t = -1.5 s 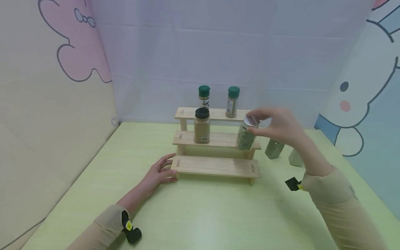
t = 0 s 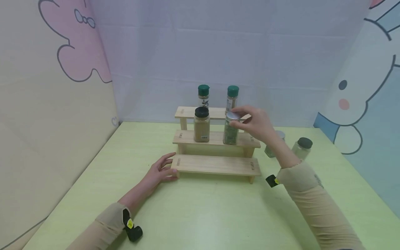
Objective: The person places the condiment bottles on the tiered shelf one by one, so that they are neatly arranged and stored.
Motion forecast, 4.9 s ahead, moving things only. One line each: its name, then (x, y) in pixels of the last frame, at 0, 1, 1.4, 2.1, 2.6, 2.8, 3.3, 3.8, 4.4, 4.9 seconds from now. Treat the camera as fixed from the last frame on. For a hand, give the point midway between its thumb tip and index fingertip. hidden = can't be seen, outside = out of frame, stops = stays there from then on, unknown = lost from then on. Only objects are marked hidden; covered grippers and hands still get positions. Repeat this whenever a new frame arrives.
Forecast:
right hand: (229, 118) (230, 118) (239, 115) (277, 108) (283, 118) (281, 122) (278, 129) (275, 134) (275, 136) (274, 137)

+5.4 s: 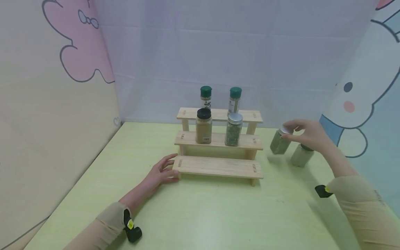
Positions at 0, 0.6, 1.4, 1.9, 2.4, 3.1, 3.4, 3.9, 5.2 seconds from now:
short silver-lidded jar of green herbs: (281, 140) (279, 140) (244, 159) (221, 160) (206, 157) (204, 156) stops
right hand: (282, 132) (280, 132) (244, 152) (219, 154) (204, 151) (201, 148) (200, 148) (198, 149) (222, 118)

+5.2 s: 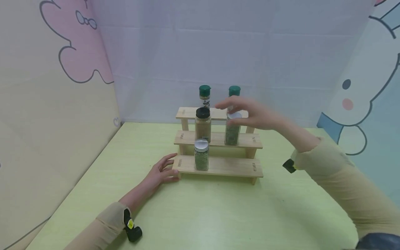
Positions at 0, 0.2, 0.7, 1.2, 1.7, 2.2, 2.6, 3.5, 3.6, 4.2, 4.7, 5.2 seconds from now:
right hand: (221, 117) (234, 109) (274, 98) (296, 110) (306, 122) (311, 129) (309, 135) (306, 143) (306, 143) (305, 143) (305, 143) (303, 140)

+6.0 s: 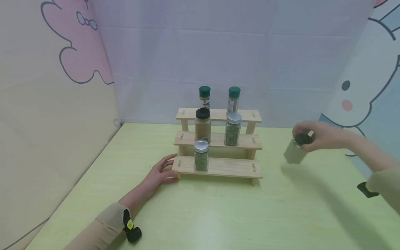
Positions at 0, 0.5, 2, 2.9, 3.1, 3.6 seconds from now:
black-lidded jar of white powder: (298, 149) (288, 146) (233, 161) (230, 158) stops
right hand: (297, 144) (288, 142) (236, 156) (230, 154) (229, 153) (228, 151)

